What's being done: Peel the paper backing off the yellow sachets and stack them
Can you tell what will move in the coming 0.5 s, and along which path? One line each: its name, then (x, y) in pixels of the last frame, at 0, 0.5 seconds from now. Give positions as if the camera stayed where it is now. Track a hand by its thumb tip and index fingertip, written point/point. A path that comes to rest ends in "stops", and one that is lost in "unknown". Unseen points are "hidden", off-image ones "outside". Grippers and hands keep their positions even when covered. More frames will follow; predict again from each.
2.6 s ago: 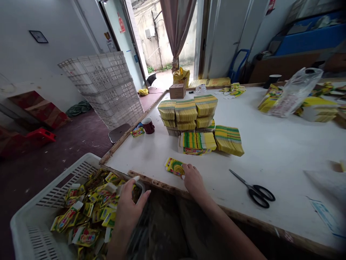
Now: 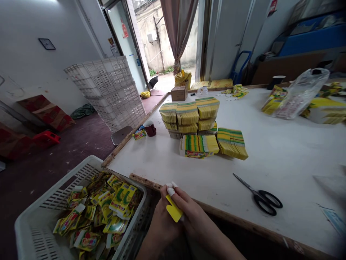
left hand: (184, 212)/(177, 190) (178, 221)/(174, 198)
right hand: (178, 209)/(168, 187) (185, 215)/(178, 209)

